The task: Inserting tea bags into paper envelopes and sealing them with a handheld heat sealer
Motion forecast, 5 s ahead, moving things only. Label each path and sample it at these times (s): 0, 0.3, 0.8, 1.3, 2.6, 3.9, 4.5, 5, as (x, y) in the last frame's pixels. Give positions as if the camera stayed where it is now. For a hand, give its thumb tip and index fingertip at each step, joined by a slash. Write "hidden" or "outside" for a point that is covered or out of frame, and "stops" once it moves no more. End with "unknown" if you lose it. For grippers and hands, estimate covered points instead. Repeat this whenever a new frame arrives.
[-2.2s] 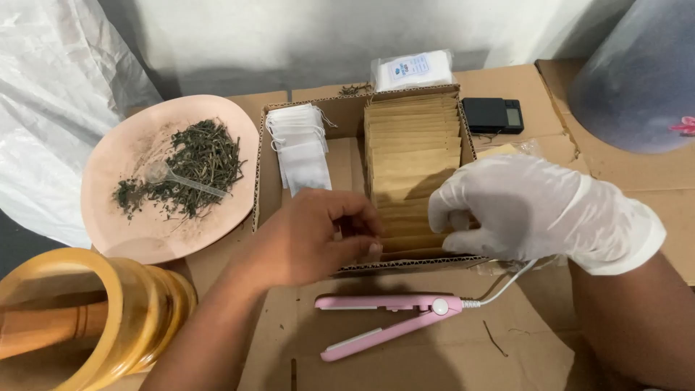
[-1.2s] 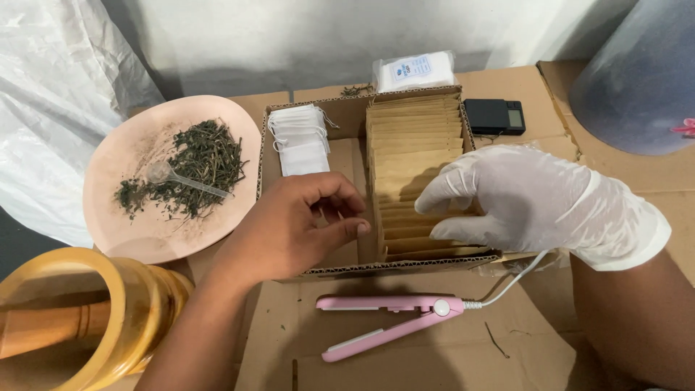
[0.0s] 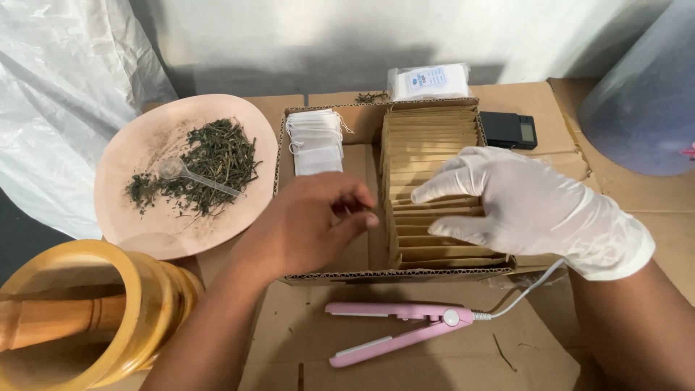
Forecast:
stack of brown paper envelopes: (435, 185) (435, 185) (435, 183) (433, 184) (430, 175) (428, 165) (427, 158) (432, 156)
left hand: (376, 218)/(369, 222) (402, 225)/(392, 204) (409, 275)/(401, 192) (395, 254)/(397, 202) (391, 259)/(388, 214) (394, 255)/(377, 170) (432, 194)/(363, 151) (409, 146)/(396, 148)
right hand: (435, 230)/(412, 203) (452, 261)/(417, 221) (445, 246)/(412, 198) (441, 260)/(406, 198) (434, 257)/(390, 175) (425, 218)/(413, 134) (418, 212)/(419, 128) (442, 213)/(425, 125)

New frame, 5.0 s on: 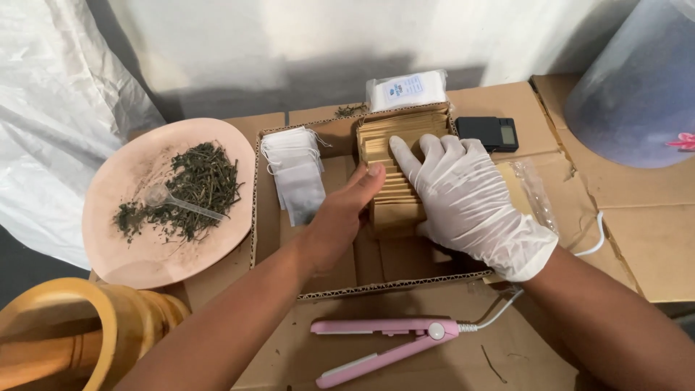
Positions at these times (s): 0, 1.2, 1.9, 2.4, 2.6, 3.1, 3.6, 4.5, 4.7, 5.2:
left hand: (379, 163)/(374, 161) (408, 182)/(358, 166) (382, 152)/(370, 154) (380, 146)/(371, 154) (364, 140)/(401, 131) (361, 126)/(416, 126) (365, 125)/(415, 114) (315, 212)/(317, 202) (307, 209)/(300, 208) (288, 219)/(283, 221)
right hand: (427, 223)/(400, 138) (444, 242)/(413, 152) (435, 256)/(414, 146) (429, 258)/(412, 151) (427, 257)/(408, 152) (414, 253)/(405, 138) (417, 254)/(405, 146) (387, 225)/(342, 190) (384, 223)/(342, 177) (373, 233)/(344, 190)

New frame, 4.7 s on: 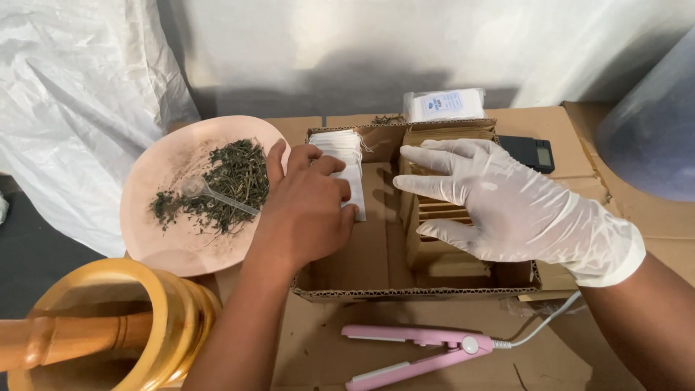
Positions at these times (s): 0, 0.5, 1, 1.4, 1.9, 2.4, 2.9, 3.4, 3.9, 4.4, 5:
pink handheld heat sealer: (425, 349) (425, 349) (425, 349) (425, 349) (425, 349) (425, 349) (425, 349) (425, 349) (425, 349) (417, 352) (512, 271)
filled white tea bag: (352, 197) (352, 197) (352, 197) (344, 199) (343, 193) (343, 192) (343, 191) (342, 189) (376, 227) (377, 248) (375, 256)
left hand: (350, 211)/(341, 210) (329, 219)/(321, 221) (321, 213)/(331, 203) (325, 194)/(330, 172) (325, 191)/(326, 161) (324, 186)/(327, 183) (323, 196)/(328, 193) (317, 191)/(327, 191) (370, 216)/(372, 211) (367, 246)/(373, 234) (372, 251)/(375, 232)
right hand: (430, 230)/(392, 182) (416, 240)/(390, 195) (380, 253)/(369, 238) (366, 261)/(367, 222) (360, 252)/(354, 207) (367, 254)/(352, 204) (360, 227)/(364, 205) (366, 225)/(345, 190) (453, 321)/(439, 283) outside/(408, 320) (552, 304)/(476, 238)

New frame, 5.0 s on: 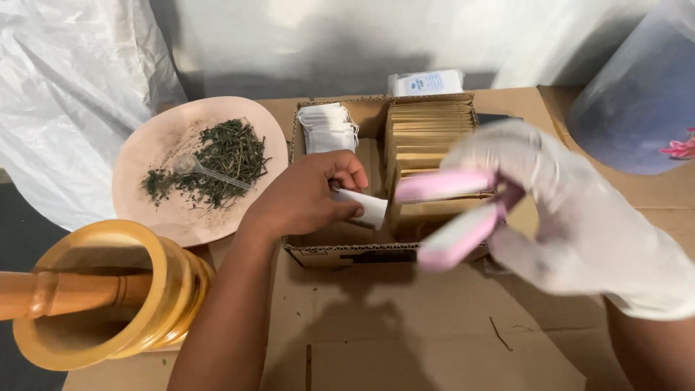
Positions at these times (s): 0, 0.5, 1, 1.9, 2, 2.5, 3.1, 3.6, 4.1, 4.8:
pink handheld heat sealer: (478, 206) (397, 188) (410, 189) (423, 164) (421, 159) (406, 160) (409, 162) stops
filled white tea bag: (361, 207) (353, 188) (351, 190) (360, 172) (359, 167) (362, 167) (365, 171) (367, 171) (366, 174) (366, 184)
left hand: (358, 211)/(360, 193) (359, 204)/(354, 169) (359, 204)/(358, 191) (347, 179)/(357, 172) (344, 174)/(350, 163) (342, 172)/(347, 163) (343, 177)/(351, 165) (342, 174)/(350, 166) (345, 175)/(348, 174) (351, 180)/(351, 178)
right hand: (512, 234)/(446, 175) (371, 195)/(378, 170) (399, 186)/(384, 168) (424, 194)/(400, 124) (415, 188)/(401, 120) (383, 188)/(392, 122) (382, 188)/(395, 127) (384, 187)/(392, 131) (378, 188)/(389, 142) (380, 186)/(392, 143)

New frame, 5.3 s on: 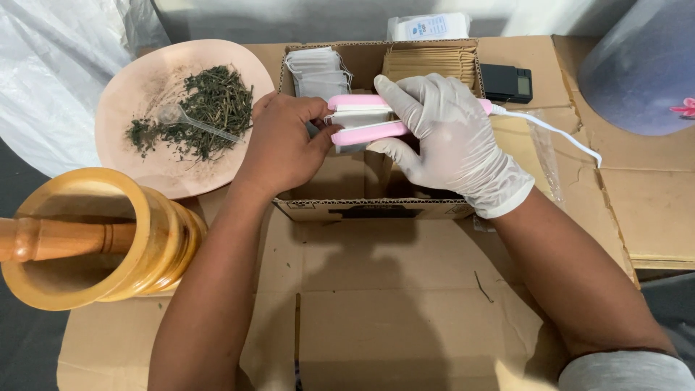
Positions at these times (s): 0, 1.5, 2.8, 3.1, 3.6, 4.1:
filled white tea bag: (357, 128) (360, 139) (359, 138) (358, 141) stops
left hand: (336, 128)/(329, 139) (342, 136)/(340, 135) (349, 143)/(337, 129) (350, 144)/(339, 127) (352, 145)/(341, 120) (353, 144)/(344, 126)
right hand: (374, 140)/(381, 80) (379, 137)/(385, 92) (380, 133)/(384, 85) (379, 134)/(383, 86) (379, 133)/(386, 89) (376, 144)/(385, 102)

